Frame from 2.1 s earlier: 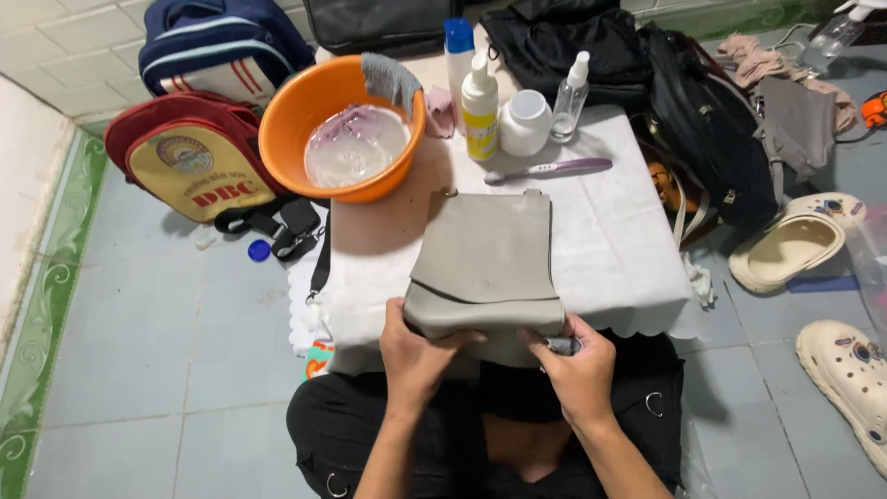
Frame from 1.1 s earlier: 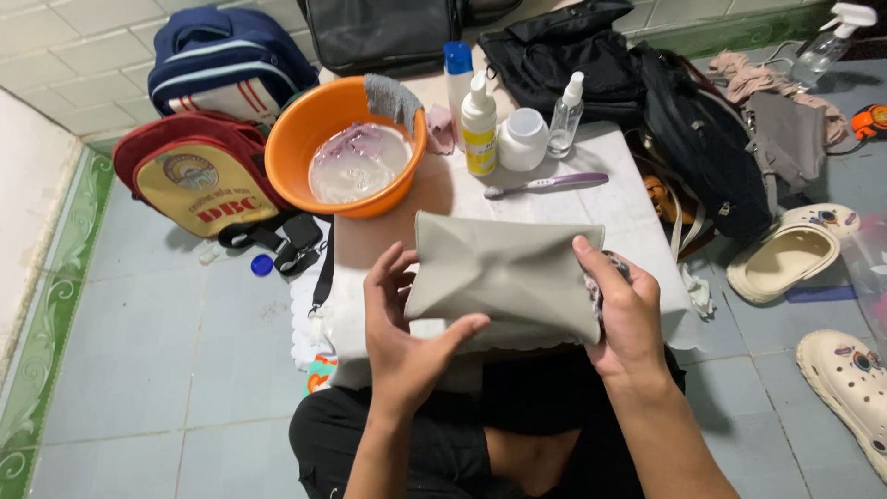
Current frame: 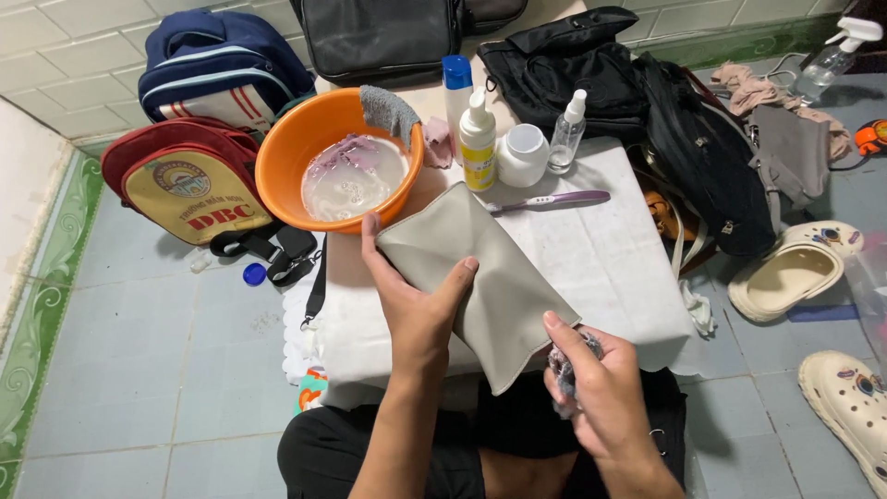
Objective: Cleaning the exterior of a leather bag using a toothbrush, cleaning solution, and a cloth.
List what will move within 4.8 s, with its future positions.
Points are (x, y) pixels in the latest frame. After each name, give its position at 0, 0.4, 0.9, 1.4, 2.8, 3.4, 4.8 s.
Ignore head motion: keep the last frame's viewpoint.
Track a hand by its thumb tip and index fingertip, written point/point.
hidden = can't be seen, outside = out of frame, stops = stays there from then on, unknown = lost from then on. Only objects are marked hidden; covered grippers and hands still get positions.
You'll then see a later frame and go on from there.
gray leather bag: (480, 284) (478, 290) (472, 290) (470, 306) (476, 301) (480, 294) (478, 280)
pink and gray cloth: (571, 371) (589, 260) (520, 238) (581, 233) (556, 246) stops
small clear spray bottle: (567, 134) (567, 134) (567, 134) (567, 134) (629, 202) (541, 197) (586, 301)
left hand: (470, 266)/(376, 215) (474, 276)/(381, 214) (418, 293)/(378, 227) (419, 291)/(404, 246) (414, 272)/(387, 233) (410, 263)/(381, 223) (418, 262)/(379, 223)
right hand: (554, 322)/(554, 354) (535, 279)/(556, 246) (477, 260)/(495, 231) (550, 245)/(573, 216) (644, 182)/(642, 89) (549, 210)/(493, 151) (590, 299)/(541, 292)

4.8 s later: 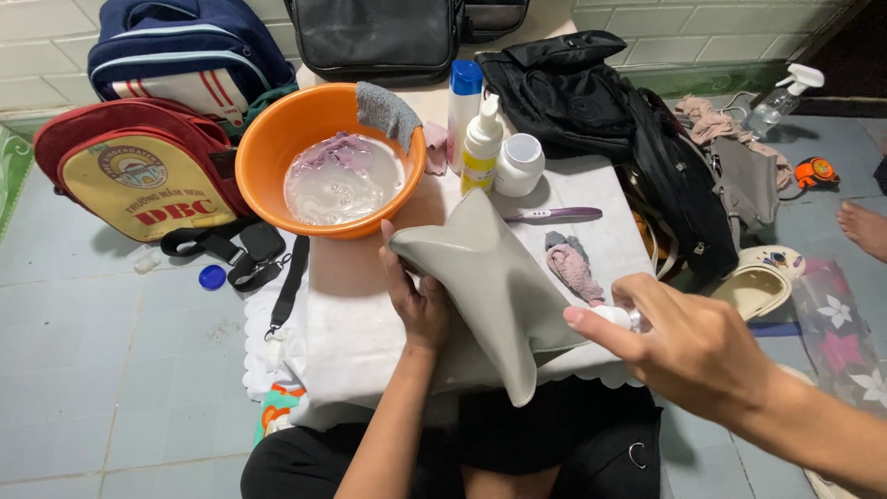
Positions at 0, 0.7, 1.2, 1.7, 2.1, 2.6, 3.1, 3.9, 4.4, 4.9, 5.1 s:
small clear spray bottle: (621, 320) (657, 385) (665, 429) (824, 436) (825, 379) (601, 388) (596, 362) (582, 305) (532, 216) (524, 220) (531, 210)
right hand: (613, 317)/(575, 309) (649, 412)/(646, 272) (706, 444)/(614, 307) (754, 443)/(769, 405) (851, 423)/(744, 366) (554, 383)/(603, 332) (563, 368)/(594, 310) (580, 348)/(570, 253) (560, 260)/(492, 171) (551, 246)/(482, 187) (552, 247)/(495, 165)

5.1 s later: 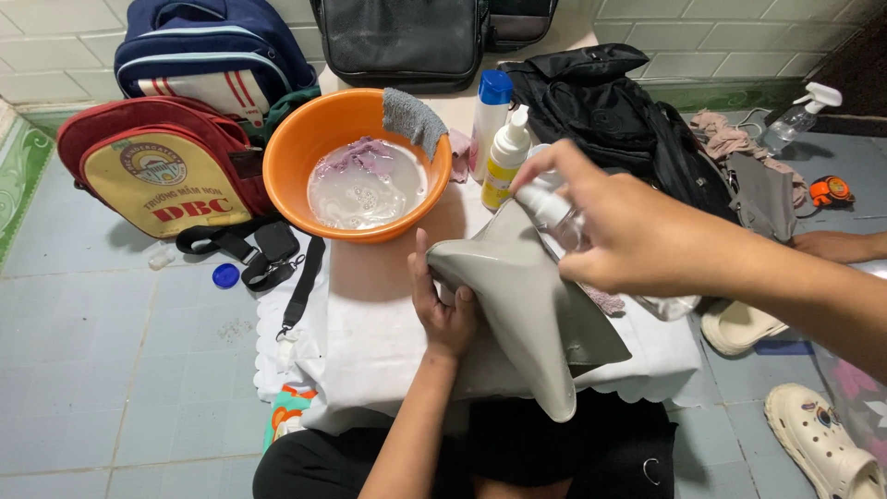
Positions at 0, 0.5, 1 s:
gray leather bag: (527, 305) (517, 320) (524, 320)
small clear spray bottle: (565, 226) (641, 176) (642, 180)
left hand: (470, 284)/(422, 234) (448, 297)/(420, 239) (460, 295)/(427, 237)
right hand: (586, 264)/(530, 180) (630, 150)/(672, 122) (623, 211)/(681, 174)

